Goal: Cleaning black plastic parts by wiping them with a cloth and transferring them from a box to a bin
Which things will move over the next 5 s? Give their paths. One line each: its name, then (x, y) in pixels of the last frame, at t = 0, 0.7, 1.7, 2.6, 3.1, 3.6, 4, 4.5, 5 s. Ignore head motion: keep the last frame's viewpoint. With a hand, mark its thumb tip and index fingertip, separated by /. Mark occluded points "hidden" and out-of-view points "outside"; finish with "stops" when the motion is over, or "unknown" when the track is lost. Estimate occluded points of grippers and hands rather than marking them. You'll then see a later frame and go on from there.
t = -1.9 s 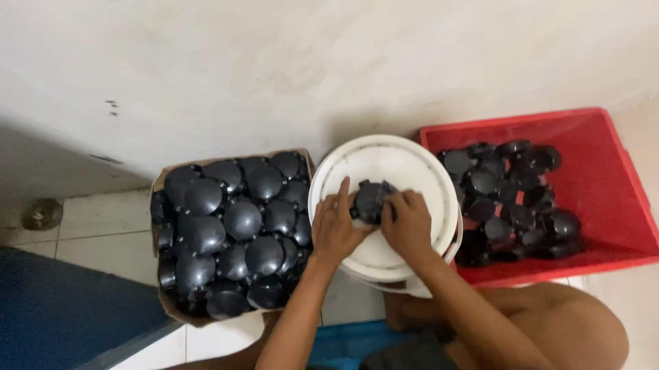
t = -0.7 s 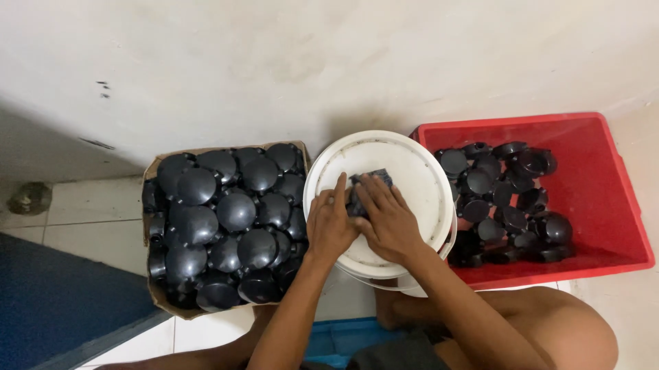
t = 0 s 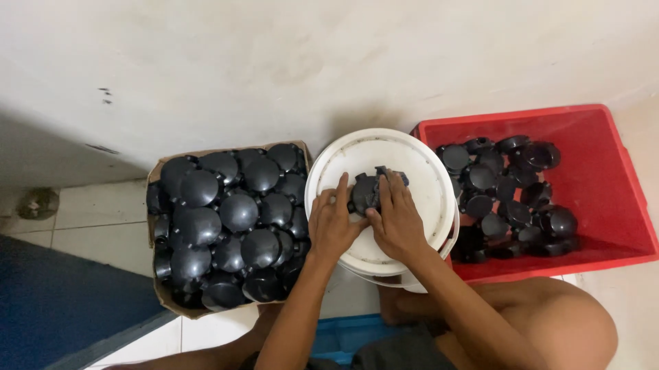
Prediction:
round black plastic part: (367, 194) (368, 195) (357, 206) (353, 208) (353, 203) (353, 208) (356, 200) (342, 190) (348, 195)
dark blue patterned cloth: (391, 180) (383, 180) (375, 180) (366, 190) (376, 193) (365, 193) (380, 186) (389, 185) (386, 200)
left hand: (367, 218)/(345, 173) (373, 221)/(356, 178) (364, 218)/(356, 190) (371, 217)/(360, 193) (369, 217)/(346, 191) (367, 214)/(359, 192) (366, 214)/(351, 190) (345, 198)/(332, 182) (351, 200)/(340, 187)
right hand: (368, 209)/(379, 176) (377, 195)/(380, 173) (360, 215)/(354, 190) (378, 196)/(364, 182) (377, 191)/(364, 194) (380, 199)/(371, 179) (396, 184)/(385, 183) (389, 194)/(399, 168) (373, 209)/(376, 175)

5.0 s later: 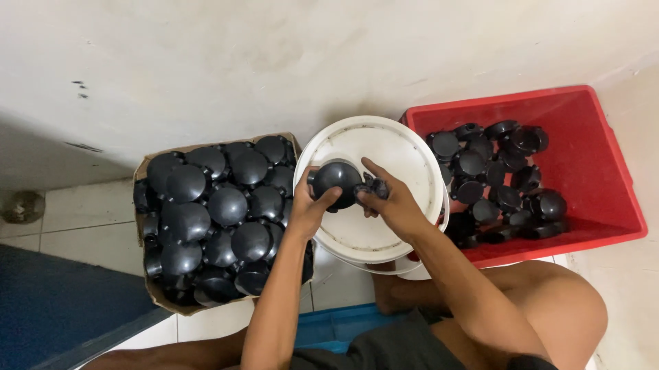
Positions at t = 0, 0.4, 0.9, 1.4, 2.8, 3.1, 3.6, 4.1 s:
dark blue patterned cloth: (375, 187) (384, 171) (392, 166) (353, 177) (388, 174) (360, 173) (359, 170) (354, 168)
left hand: (339, 189)/(329, 176) (339, 190)/(317, 167) (356, 197)/(340, 175) (360, 198)/(347, 175) (353, 204)/(318, 157) (360, 213)/(340, 164) (356, 216)/(340, 163) (363, 218)/(345, 169)
right hand: (362, 197)/(364, 163) (365, 178)/(376, 173) (397, 158)/(395, 156) (363, 195)/(352, 181) (396, 172)/(401, 178) (348, 208)/(335, 184) (345, 209)/(343, 171) (343, 207)/(345, 166)

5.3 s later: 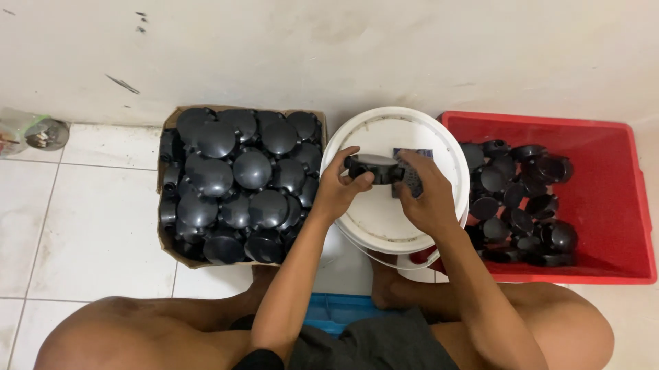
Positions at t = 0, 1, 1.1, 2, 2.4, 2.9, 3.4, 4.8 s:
round black plastic part: (374, 170) (273, 134) (273, 126) (260, 126) stops
left hand: (370, 175)/(357, 150) (253, 150)/(260, 155) (262, 153)/(260, 148) (271, 130)/(259, 140) (294, 145)/(287, 141) (433, 178)/(433, 193) (527, 228)/(524, 234) (494, 221)/(482, 215)
right hand: (401, 183)/(400, 154) (283, 120)/(292, 110) (272, 121)/(289, 101) (270, 118)/(274, 110) (301, 114)/(298, 101) (504, 153)/(508, 174) (593, 221)/(596, 218) (515, 229)/(507, 229)

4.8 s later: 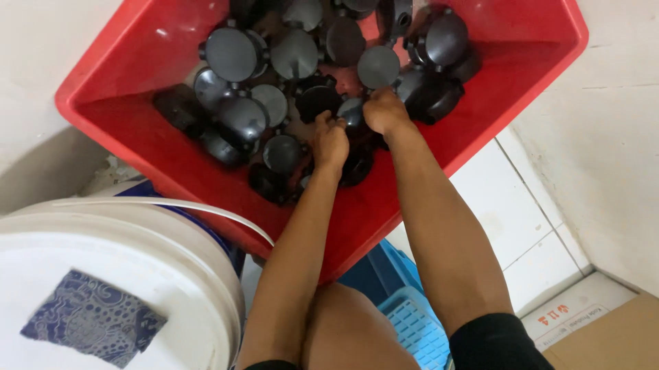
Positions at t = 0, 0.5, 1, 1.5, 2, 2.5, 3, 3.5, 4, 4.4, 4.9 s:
dark blue patterned cloth: (94, 320) (94, 320) (94, 320) (94, 320) (92, 326) outside outside (29, 366) outside outside outside
round black plastic part: (355, 115) (344, 121) outside outside outside outside outside outside outside outside outside
left hand: (339, 120)/(328, 112) (314, 135)/(300, 108) (81, 317)/(53, 274) outside outside outside outside outside outside outside outside
right hand: (371, 107)/(367, 103) (377, 107)/(375, 96) (213, 279)/(212, 260) outside/(43, 358) (76, 341)/(88, 316) outside outside outside outside outside outside

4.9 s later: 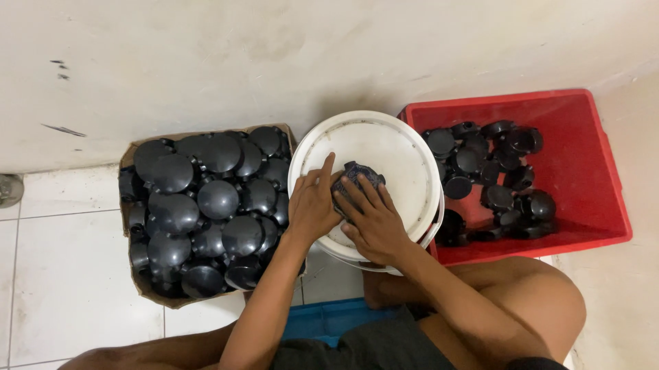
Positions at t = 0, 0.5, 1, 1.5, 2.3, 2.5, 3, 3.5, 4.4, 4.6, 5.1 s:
dark blue patterned cloth: (359, 183) (360, 167) (356, 173) (357, 174) (385, 182) (349, 219) (351, 217) (390, 176) (396, 171) (373, 189) (390, 191)
round black plastic part: (352, 185) (350, 187) (344, 190) (343, 186) (356, 187) (352, 179) (348, 177) (351, 183) (354, 193) (348, 198) (356, 191)
left hand: (342, 201)/(331, 157) (350, 211)/(338, 166) (359, 208)/(350, 175) (356, 205)/(343, 174) (360, 206)/(346, 172) (350, 194)/(332, 166) (354, 194)/(330, 173) (348, 199)/(333, 166) (358, 213)/(352, 177) (355, 210)/(355, 184) (358, 207)/(349, 179)
right hand: (339, 227)/(335, 193) (361, 173)/(356, 162) (360, 188)/(359, 168) (354, 194)/(348, 172) (394, 184)/(373, 183) (358, 209)/(343, 218) (360, 190)/(339, 199) (393, 178)/(388, 178) (390, 182)/(380, 168) (368, 208)/(370, 197) (375, 184)/(378, 192)

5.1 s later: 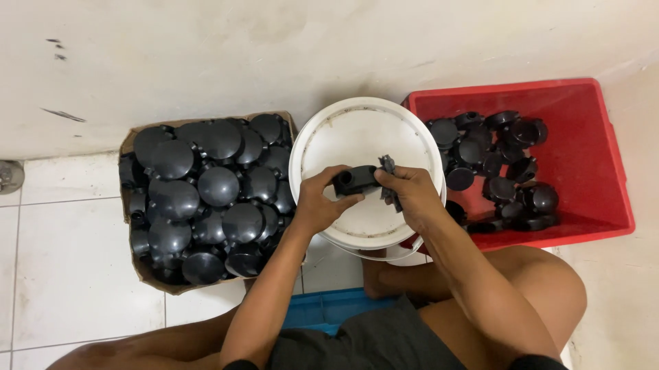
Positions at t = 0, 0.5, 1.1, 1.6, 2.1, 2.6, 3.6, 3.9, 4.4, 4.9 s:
dark blue patterned cloth: (390, 182) (362, 172) (371, 182) (346, 176) (347, 181) (391, 171) (374, 176) stops
round black plastic part: (356, 181) (344, 186) (344, 176) (339, 184) (342, 188) (351, 182) (250, 169) (250, 177) (255, 197) (272, 203)
left hand: (358, 197)/(350, 169) (356, 190)/(347, 172) (354, 209)/(339, 149) (361, 214)/(335, 148) (366, 217)/(347, 159) (364, 216)/(327, 153) (250, 191)/(263, 190) (238, 196)/(239, 194) (253, 216)/(240, 201) (277, 221)/(261, 206)
right hand: (375, 174)/(378, 183) (342, 192)/(353, 156) (346, 203)/(354, 168) (332, 211)/(338, 161) (332, 210)/(340, 161) (388, 174)/(393, 148) (265, 167)/(268, 153) (269, 187)/(266, 160) (263, 186)/(279, 178) (288, 200)/(278, 192)

